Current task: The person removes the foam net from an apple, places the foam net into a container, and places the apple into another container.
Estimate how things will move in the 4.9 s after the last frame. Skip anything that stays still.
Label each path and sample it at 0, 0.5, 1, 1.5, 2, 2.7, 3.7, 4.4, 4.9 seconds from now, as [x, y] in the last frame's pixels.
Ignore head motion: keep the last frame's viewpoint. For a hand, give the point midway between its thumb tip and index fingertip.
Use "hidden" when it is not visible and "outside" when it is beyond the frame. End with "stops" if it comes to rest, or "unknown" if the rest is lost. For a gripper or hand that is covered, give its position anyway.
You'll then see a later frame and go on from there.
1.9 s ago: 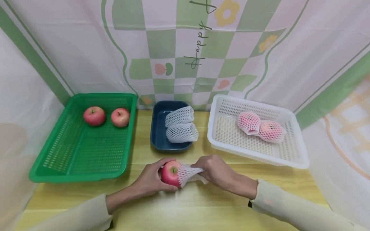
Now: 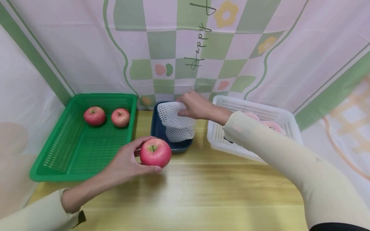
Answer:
red apple: [156, 153] [142, 136] [125, 121] [108, 124] [98, 126] [97, 131] [96, 132] [94, 131] [92, 131]
white foam net: [172, 114] [167, 105] [171, 117] [174, 114] stops
left hand: [166, 153] [151, 133] [133, 119] [117, 120] [106, 124] [105, 130] [100, 132] [96, 132] [93, 131]
right hand: [186, 112] [177, 102] [181, 109] [194, 103] [216, 99] [255, 115] [253, 127] [251, 127] [253, 125]

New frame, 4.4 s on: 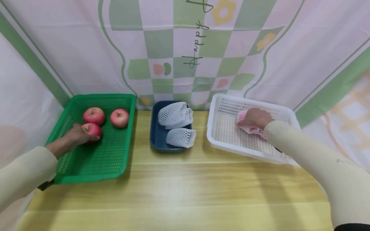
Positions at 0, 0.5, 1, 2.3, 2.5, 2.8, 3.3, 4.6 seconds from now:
red apple: [247, 120] [249, 118] [250, 112] [226, 121] [220, 126] [211, 135] [197, 149] [186, 174]
white foam net: [247, 121] [247, 119] [248, 113] [224, 121] [218, 127] [209, 135] [194, 149] [184, 174]
left hand: [95, 133] [92, 132] [92, 123] [123, 112] [128, 113] [136, 115] [149, 123] [171, 147]
right hand: [251, 126] [253, 123] [257, 117] [233, 122] [227, 127] [219, 136] [205, 149] [194, 174]

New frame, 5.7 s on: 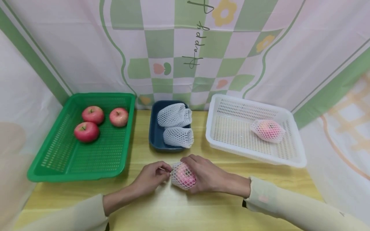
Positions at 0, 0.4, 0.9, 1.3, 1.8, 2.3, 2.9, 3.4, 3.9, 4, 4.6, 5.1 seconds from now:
red apple: [186, 175] [185, 175] [185, 175] [183, 173] [180, 172] [179, 172] [176, 171] [172, 170] [170, 170] stops
white foam net: [183, 175] [182, 175] [183, 175] [182, 174] [181, 174] [181, 173] [182, 172] [182, 169] [184, 164] [185, 162] [180, 130] [176, 100]
right hand: [193, 175] [192, 175] [192, 174] [191, 172] [187, 172] [187, 171] [190, 169] [195, 168] [200, 161] [201, 159] [198, 126] [193, 98]

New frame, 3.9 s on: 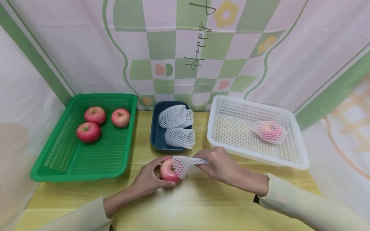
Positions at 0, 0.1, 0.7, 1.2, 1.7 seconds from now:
white foam net: [186, 165] [187, 163] [181, 131] [178, 101] hidden
right hand: [202, 162] [203, 160] [199, 127] [194, 99] unknown

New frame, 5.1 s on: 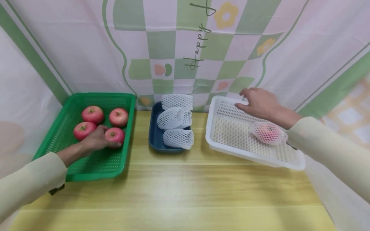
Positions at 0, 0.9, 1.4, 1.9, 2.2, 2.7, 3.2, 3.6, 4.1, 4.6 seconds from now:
red apple: [268, 133] [268, 133] [266, 132] [264, 131] [263, 130] [259, 125] [246, 121] [229, 129] [211, 142] [198, 157]
white foam net: [269, 133] [269, 133] [264, 131] [261, 130] [260, 129] [256, 124] [243, 119] [228, 128] [208, 142] [194, 157]
left hand: [125, 140] [117, 132] [117, 127] [119, 124] [120, 124] [127, 122] [134, 124] [141, 126] [150, 132] [160, 142]
right hand: [246, 100] [277, 120] [278, 128] [274, 132] [272, 133] [268, 127] [252, 124] [235, 131] [218, 143] [207, 158]

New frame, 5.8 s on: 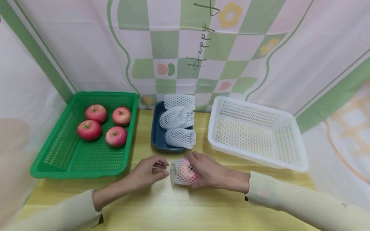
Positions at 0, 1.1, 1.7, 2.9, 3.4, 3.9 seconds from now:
red apple: [187, 171] [184, 172] [181, 171] [173, 167] [170, 168] [167, 172]
white foam net: [183, 172] [181, 172] [181, 171] [186, 167] [192, 163] [188, 152]
left hand: [176, 169] [183, 171] [186, 170] [184, 166] [180, 168] [178, 171]
right hand: [195, 171] [190, 173] [189, 171] [203, 171] [211, 165] [210, 154]

